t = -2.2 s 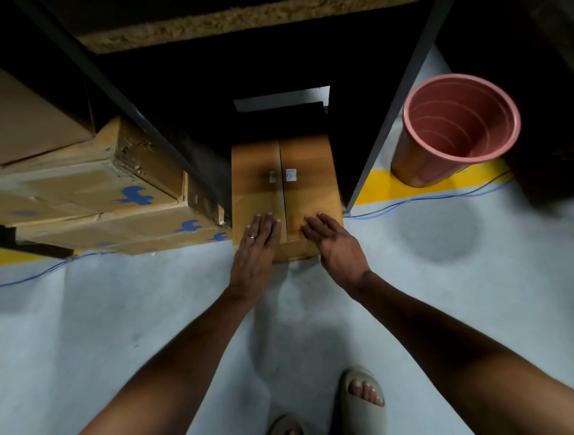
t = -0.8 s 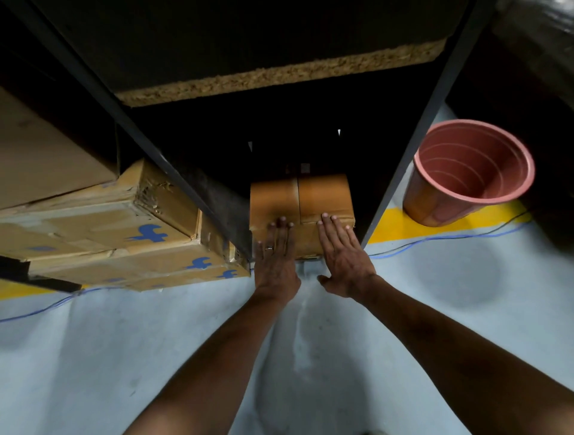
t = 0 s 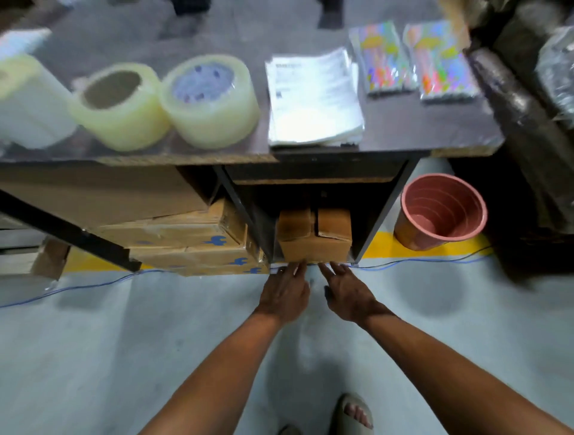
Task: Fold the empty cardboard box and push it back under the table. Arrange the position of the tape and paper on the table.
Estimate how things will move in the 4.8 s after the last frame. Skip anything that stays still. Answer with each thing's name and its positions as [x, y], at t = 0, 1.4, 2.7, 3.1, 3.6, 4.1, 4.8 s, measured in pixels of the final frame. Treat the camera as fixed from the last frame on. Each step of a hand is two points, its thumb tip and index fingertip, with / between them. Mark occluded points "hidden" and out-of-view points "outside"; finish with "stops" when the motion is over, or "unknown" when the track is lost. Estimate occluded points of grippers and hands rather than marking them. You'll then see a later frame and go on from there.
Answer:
left hand: [307, 285]/[304, 260] outside/[27, 246] outside outside outside outside outside
right hand: [324, 287]/[321, 259] [21, 235]/[71, 177] outside outside [51, 11]/outside outside outside

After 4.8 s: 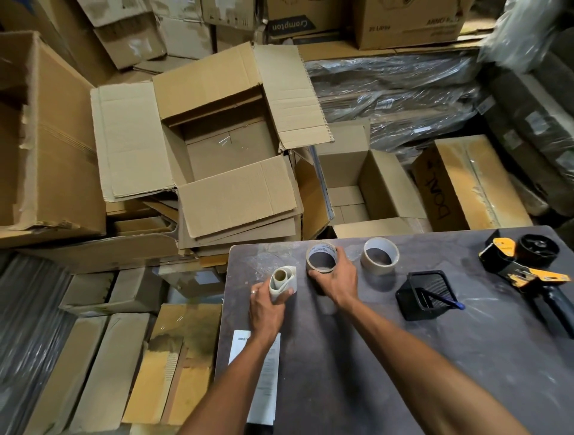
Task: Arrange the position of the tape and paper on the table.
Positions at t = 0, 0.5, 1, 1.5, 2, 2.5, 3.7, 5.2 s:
slim white label roll: [283, 283] [300, 328] [317, 385] [322, 404] stops
brown tape roll: [322, 260] [337, 314] [353, 368] [360, 388] [356, 400] stops
brown tape roll: [380, 256] [380, 256] [380, 256] [380, 256] [380, 256] [382, 256] [365, 329] [384, 382]
left hand: [292, 291]/[279, 283] [312, 336]/[296, 325] [333, 402]/[317, 385] outside/[324, 398] outside/[291, 381] [272, 388]/[280, 363] [282, 385]/[298, 368] outside
right hand: [309, 273]/[330, 254] [327, 337]/[343, 309] [345, 407]/[360, 367] [358, 433]/[369, 384] [380, 380]/[385, 346] [364, 292]/[379, 265] [384, 361]/[375, 356] outside

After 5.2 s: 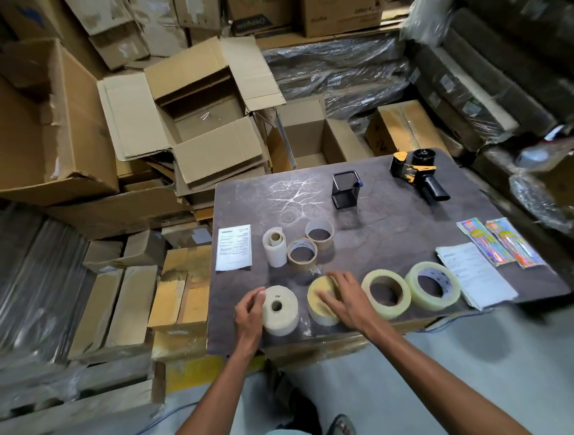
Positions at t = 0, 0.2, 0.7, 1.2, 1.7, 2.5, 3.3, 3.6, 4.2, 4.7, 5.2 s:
large white label roll: [279, 310] [277, 310] [278, 307] [276, 308] [258, 314] [216, 224] [229, 192] [231, 192] [232, 184] stops
yellow-sided label roll: [324, 300] [325, 299] [326, 298] [327, 299] [315, 292] [262, 212] [269, 183] [266, 185] [263, 177] stops
left hand: [266, 296]/[266, 291] [289, 319]/[269, 297] [299, 334]/[266, 299] [298, 333]/[265, 302] [282, 332]/[244, 307] [233, 234]/[200, 213] [240, 197]/[218, 184] [242, 195]/[220, 184] [242, 189]/[223, 175] stops
right hand: [319, 298]/[327, 277] [318, 323]/[334, 279] [316, 327]/[339, 284] [317, 327]/[340, 290] [308, 321]/[326, 280] [249, 233]/[268, 191] [258, 194]/[276, 171] [255, 195]/[273, 174] [253, 186]/[270, 167] stops

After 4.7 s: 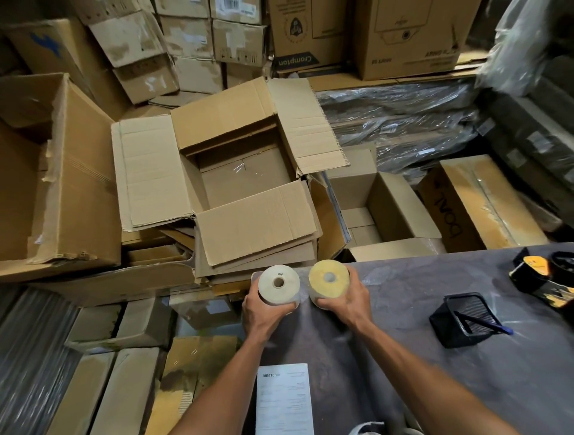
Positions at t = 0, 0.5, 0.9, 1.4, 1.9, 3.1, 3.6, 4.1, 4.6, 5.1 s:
left hand: [297, 306]/[267, 274] [296, 306]/[265, 275] [291, 327]/[250, 285] [271, 344]/[253, 316] [308, 353]/[306, 343] outside outside outside outside outside
right hand: [315, 301]/[341, 269] [315, 298]/[340, 268] [324, 310]/[346, 275] [342, 330]/[355, 298] [381, 334]/[376, 328] outside outside outside outside outside

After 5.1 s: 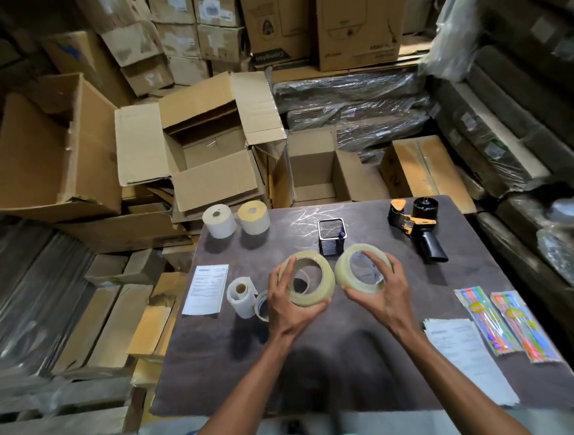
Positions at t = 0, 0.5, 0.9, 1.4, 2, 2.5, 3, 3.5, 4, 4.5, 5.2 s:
yellowish clear tape roll: [307, 279] [288, 210] [297, 207] [297, 215] [301, 217] stops
clear tape roll with printed core: [363, 270] [344, 200] [339, 189] [341, 206] [340, 210] stops
left hand: [327, 300]/[294, 256] [307, 224]/[277, 193] [313, 214]/[285, 194] [314, 221]/[286, 205] [318, 225]/[293, 206] [318, 224]/[295, 205] [314, 231]/[290, 205] [311, 239]/[279, 212] [304, 238]/[280, 220] [324, 266]/[313, 246] [355, 336]/[345, 309]
right hand: [347, 290]/[363, 251] [332, 220]/[343, 186] [331, 205]/[337, 180] [336, 221]/[339, 198] [337, 227]/[340, 201] [339, 230]/[343, 201] [337, 226]/[344, 199] [342, 232]/[350, 201] [352, 248]/[369, 222] [361, 283]/[369, 263] [369, 333]/[370, 313]

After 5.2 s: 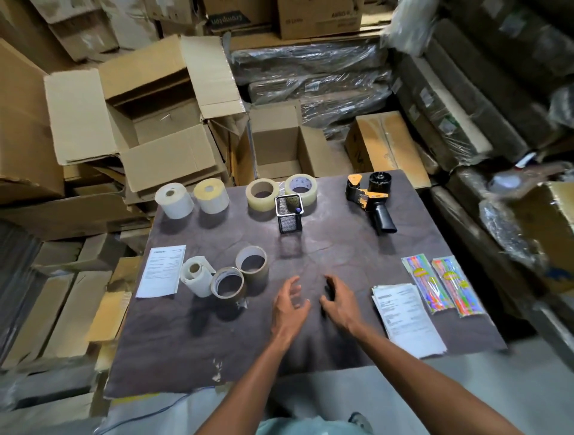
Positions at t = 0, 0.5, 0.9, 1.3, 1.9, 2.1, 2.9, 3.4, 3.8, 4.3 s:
stack of printed papers: [409, 319] [409, 319] [392, 312] [385, 307] [385, 309] [385, 308] [362, 313] stops
left hand: [308, 306]/[300, 282] [345, 342]/[335, 318] [404, 349]/[399, 321] [407, 354]/[394, 319] [405, 355]/[394, 322] [405, 342]/[388, 309] [373, 313]/[375, 310] [370, 315]/[368, 310] [363, 310]/[364, 307] [365, 313]/[366, 309]
right hand: [323, 303]/[325, 284] [357, 321]/[351, 305] [429, 334]/[430, 315] [414, 343]/[427, 318] [422, 321]/[428, 296] [424, 317]/[426, 288] [398, 309]/[402, 301] [396, 314]/[400, 301] [392, 320]/[396, 308] [389, 326]/[397, 313]

